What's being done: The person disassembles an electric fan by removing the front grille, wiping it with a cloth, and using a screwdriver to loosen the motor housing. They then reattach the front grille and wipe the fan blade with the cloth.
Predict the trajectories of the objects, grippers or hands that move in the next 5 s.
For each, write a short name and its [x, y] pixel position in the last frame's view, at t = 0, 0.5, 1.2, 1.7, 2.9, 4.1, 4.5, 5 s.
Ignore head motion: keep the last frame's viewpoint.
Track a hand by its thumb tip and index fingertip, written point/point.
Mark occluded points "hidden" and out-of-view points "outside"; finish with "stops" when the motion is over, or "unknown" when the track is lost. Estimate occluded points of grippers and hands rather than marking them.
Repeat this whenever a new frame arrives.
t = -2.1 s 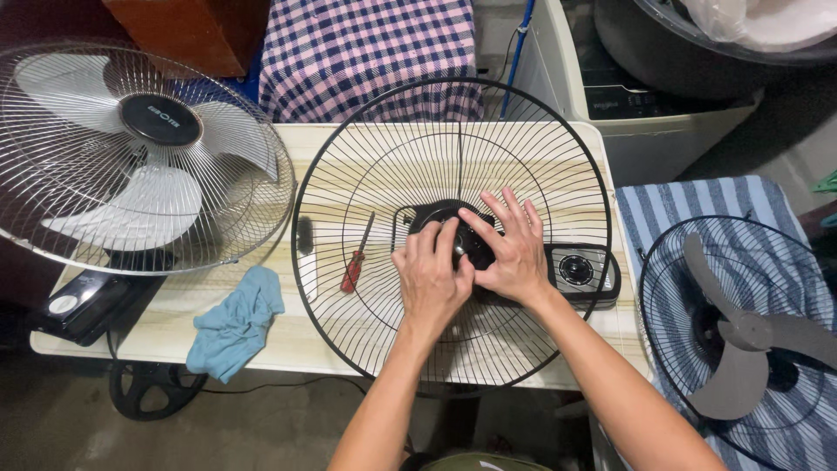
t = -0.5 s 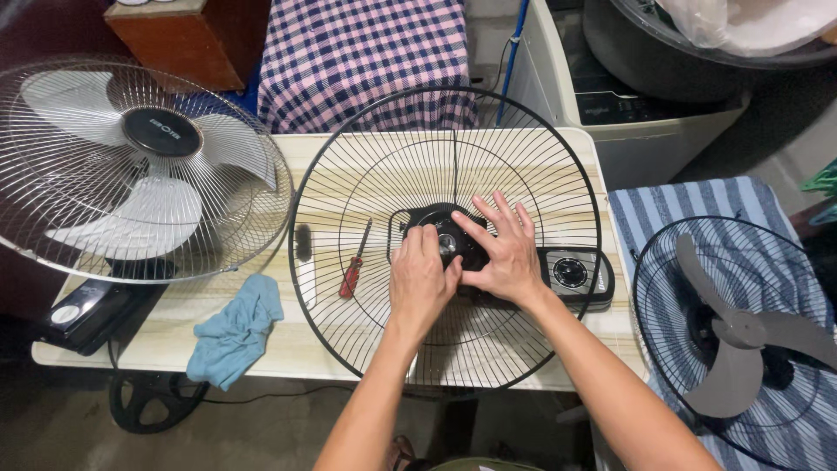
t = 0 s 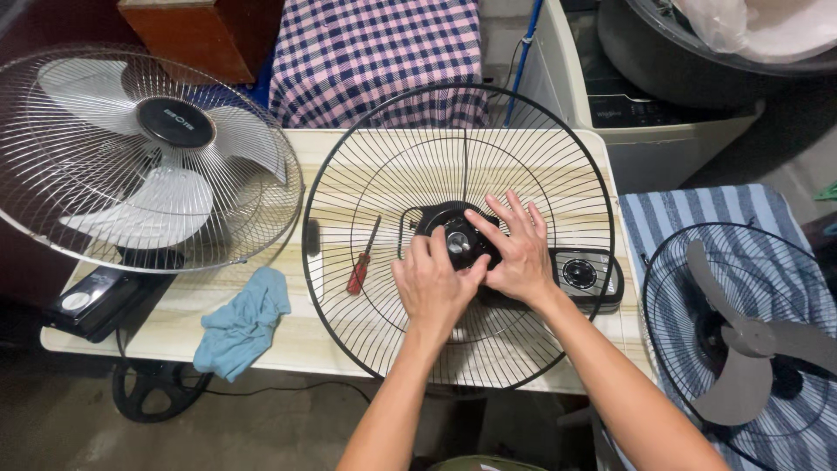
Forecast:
black fan with wire rear grille: [459, 239] [462, 239] [455, 239] [438, 239] [407, 234] [456, 221] [454, 194] [460, 187]
left hand: [481, 261]/[439, 231] [471, 258]/[450, 228] [463, 260]/[445, 222] [268, 251]/[280, 246] [389, 230]/[406, 256] [315, 273]/[363, 250] [368, 246]/[354, 223] [405, 255]/[389, 223]
right hand: [467, 267]/[468, 214] [463, 269]/[468, 214] [460, 274]/[465, 215] [453, 272]/[463, 213] [439, 269]/[465, 225] [514, 333]/[558, 287] [483, 320]/[540, 302] [503, 328]/[554, 302]

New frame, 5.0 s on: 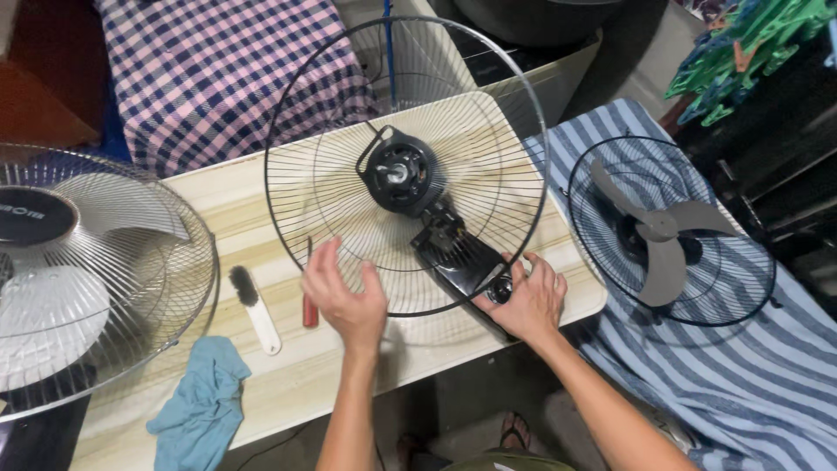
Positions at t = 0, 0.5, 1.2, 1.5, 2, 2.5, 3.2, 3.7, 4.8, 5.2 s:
gray three-blade fan propeller: [658, 226] [650, 221] [686, 186] [505, 248] [263, 405] [228, 424] [410, 364] [547, 361] [480, 396] [458, 382]
light blue cloth: [201, 406] [201, 406] [201, 406] [201, 406] [201, 406] [282, 338] [457, 380] [608, 392] [548, 420] [548, 399]
left hand: [365, 265]/[338, 240] [601, 273]/[610, 253] [643, 268]/[618, 235] [496, 282]/[497, 262] [267, 409]/[255, 390] [236, 427]/[231, 411] [416, 373]/[410, 348] [537, 362]/[542, 351] [482, 402]/[472, 377] [463, 392]/[449, 366]
right hand: [476, 297]/[511, 257] [646, 257]/[680, 247] [660, 248]/[675, 232] [542, 282]/[542, 265] [348, 338]/[345, 328] [337, 328]/[314, 316] [462, 347]/[453, 333] [578, 364]/[576, 342] [541, 327]/[539, 342] [547, 309]/[543, 324]

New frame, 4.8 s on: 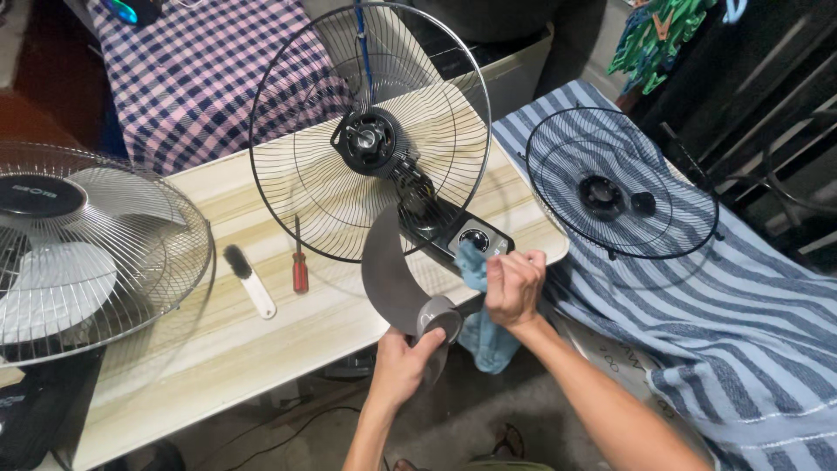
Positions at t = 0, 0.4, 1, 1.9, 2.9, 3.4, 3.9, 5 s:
gray three-blade fan propeller: [437, 318] [417, 308] [420, 313] [395, 329] [439, 311] [452, 337] [444, 341] [419, 320]
light blue cloth: [483, 311] [483, 296] [471, 303] [469, 328] [491, 270] [494, 269] [472, 280] [461, 347]
left hand: [442, 327]/[434, 311] [423, 318]/[413, 302] [422, 321]/[415, 304] [398, 343]/[388, 321] [438, 323]/[437, 320] [465, 325]/[437, 310] [452, 328]/[438, 313] [425, 317]/[394, 298]
right hand: [489, 256]/[491, 274] [494, 242]/[495, 260] [461, 282]/[462, 272] [462, 328]/[460, 312] [492, 237]/[479, 243] [491, 239]/[478, 253] [455, 251]/[459, 253] [454, 330]/[443, 320]

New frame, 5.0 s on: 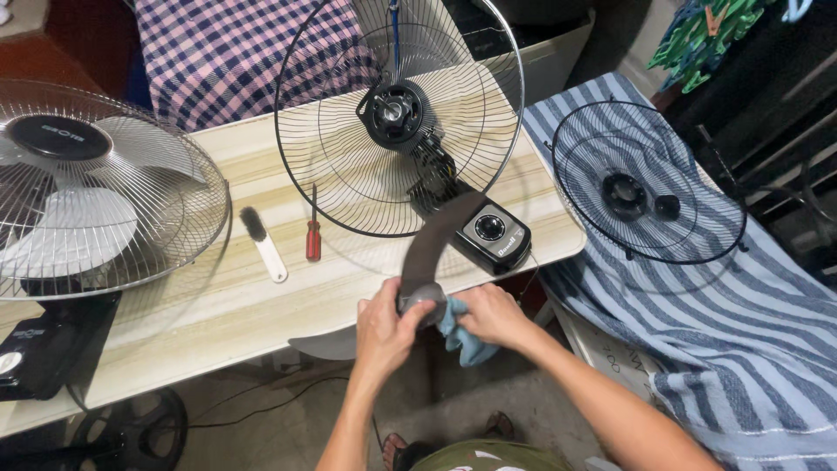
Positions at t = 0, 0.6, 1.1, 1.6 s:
light blue cloth: [463, 334] [472, 340] [481, 334] [480, 282]
left hand: [429, 300]/[400, 278] [436, 303]/[409, 274] [415, 301]/[393, 288] [399, 295]/[408, 286]
right hand: [457, 317]/[447, 306] [448, 327]/[442, 305] [460, 314]/[446, 302] [489, 255]/[482, 246]

